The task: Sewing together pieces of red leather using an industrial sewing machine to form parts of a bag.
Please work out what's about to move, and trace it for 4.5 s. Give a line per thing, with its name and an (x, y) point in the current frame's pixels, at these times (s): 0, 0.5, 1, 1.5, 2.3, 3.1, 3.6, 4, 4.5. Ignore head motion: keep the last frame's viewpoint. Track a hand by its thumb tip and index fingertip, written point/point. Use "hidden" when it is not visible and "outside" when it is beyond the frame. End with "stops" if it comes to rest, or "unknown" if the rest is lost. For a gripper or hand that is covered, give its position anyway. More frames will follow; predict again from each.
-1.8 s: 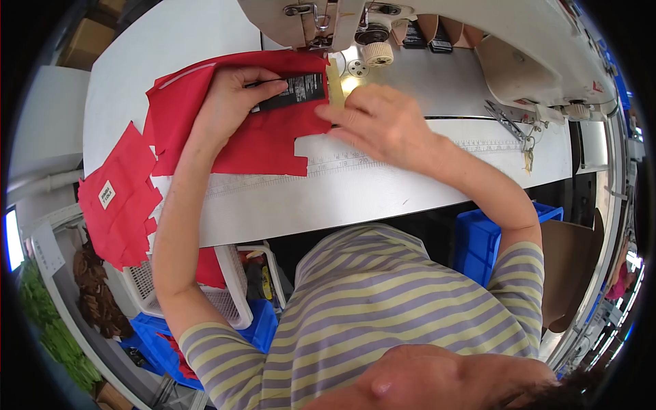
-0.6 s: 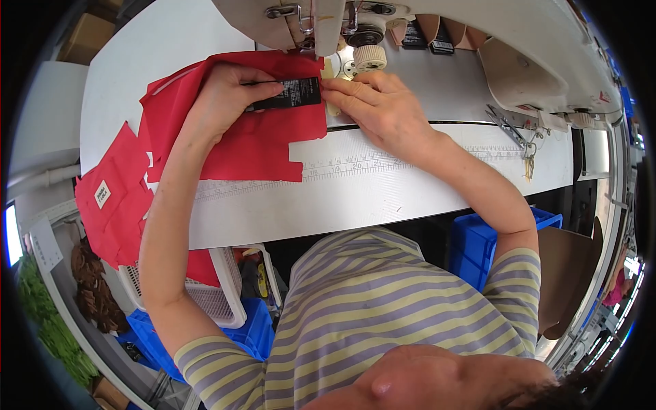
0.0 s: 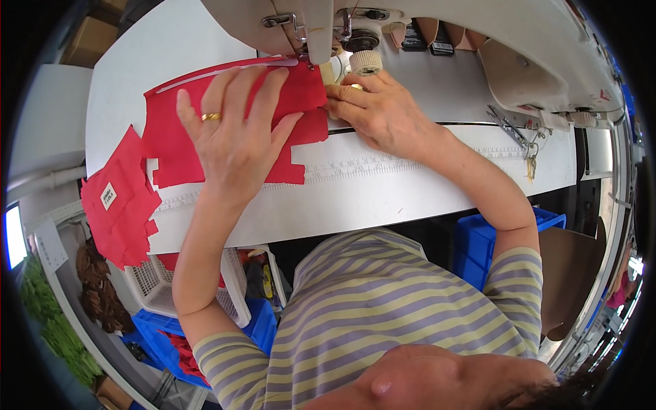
red bag panel with white strip: (236, 123) (239, 121) (238, 123) (235, 122) (220, 80) (268, 172) (277, 174) stops
left hand: (284, 105)/(278, 81) (276, 103)/(282, 93) (288, 144)/(301, 132) (294, 144)/(299, 133) (290, 80)/(302, 69) (268, 199)/(263, 169) (282, 121)/(283, 112) (275, 119)/(283, 108) (260, 116)/(274, 101)
right hand: (350, 116)/(330, 102) (344, 115)/(326, 100) (346, 114)/(329, 99) (348, 116)/(332, 104) (348, 93)/(334, 77) (343, 129)/(335, 113) (336, 143)/(323, 117) (326, 131)/(299, 111) (304, 141)/(283, 128)

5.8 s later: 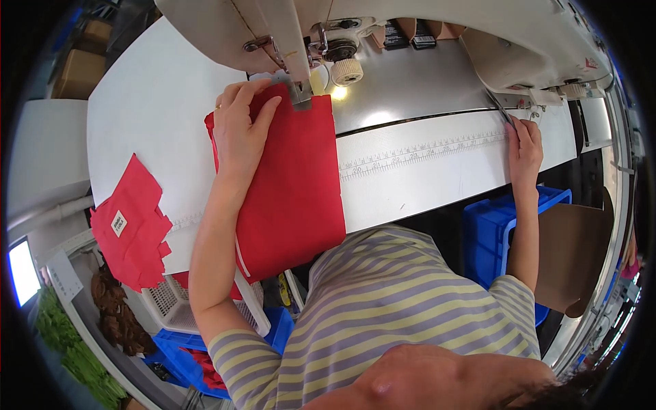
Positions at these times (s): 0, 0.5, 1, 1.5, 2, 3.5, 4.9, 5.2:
red bag panel with white strip: (285, 182) (286, 192) (276, 191) (278, 189) (280, 180) (282, 184) (251, 96) (242, 84)
metal thread snips: (502, 111) (336, 101) (373, 82) (416, 87) stops
left hand: (274, 99)/(268, 83) (282, 110)/(279, 101) (255, 111)/(255, 104) (284, 118)/(289, 107) (288, 105)/(291, 90) (336, 243)/(344, 236) (293, 139)/(304, 124) (290, 133)/(304, 114)
right hand: (512, 126)/(514, 113) (347, 111)/(341, 88) (379, 107)/(375, 84) (318, 165)/(311, 132) (318, 127)/(311, 98) (375, 242)/(373, 235) (340, 141)/(331, 133) (339, 119)/(322, 111)

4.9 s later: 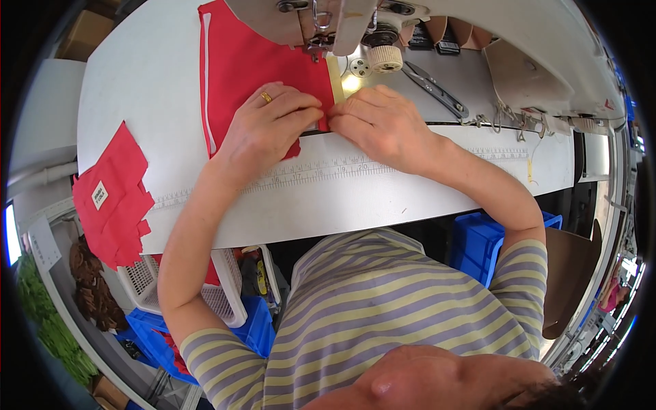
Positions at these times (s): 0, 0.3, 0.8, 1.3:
red bag panel with white strip: (261, 70) (254, 55) (235, 34) (237, 50)
left hand: (299, 123)/(314, 109) (296, 116)/(316, 98) (286, 63)/(304, 56) (234, 56)/(232, 46)
right hand: (349, 134)/(342, 124) (352, 110)/(335, 98) (351, 86)/(344, 72) (346, 84)/(339, 68)

